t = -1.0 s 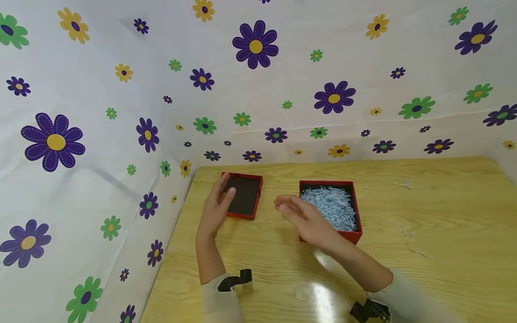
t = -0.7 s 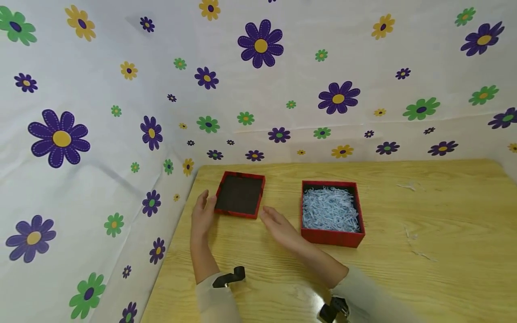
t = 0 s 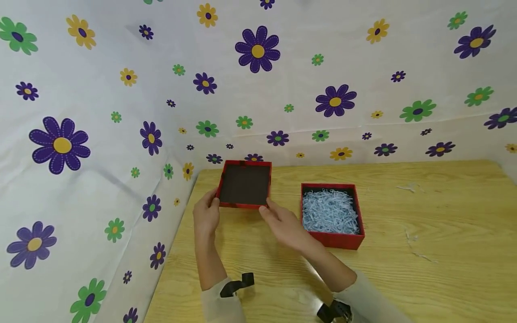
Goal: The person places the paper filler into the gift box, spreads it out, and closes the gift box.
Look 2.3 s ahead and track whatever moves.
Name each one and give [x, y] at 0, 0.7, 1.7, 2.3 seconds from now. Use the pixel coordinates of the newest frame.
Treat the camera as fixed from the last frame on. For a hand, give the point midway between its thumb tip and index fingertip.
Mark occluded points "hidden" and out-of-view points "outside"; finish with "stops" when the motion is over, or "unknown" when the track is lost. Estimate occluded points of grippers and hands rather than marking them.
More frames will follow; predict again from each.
red gift box lid with bow: [245, 184] [320, 172] [340, 173] hidden
left hand: [222, 192] [287, 184] [301, 181] unknown
right hand: [266, 201] [349, 188] [377, 180] unknown

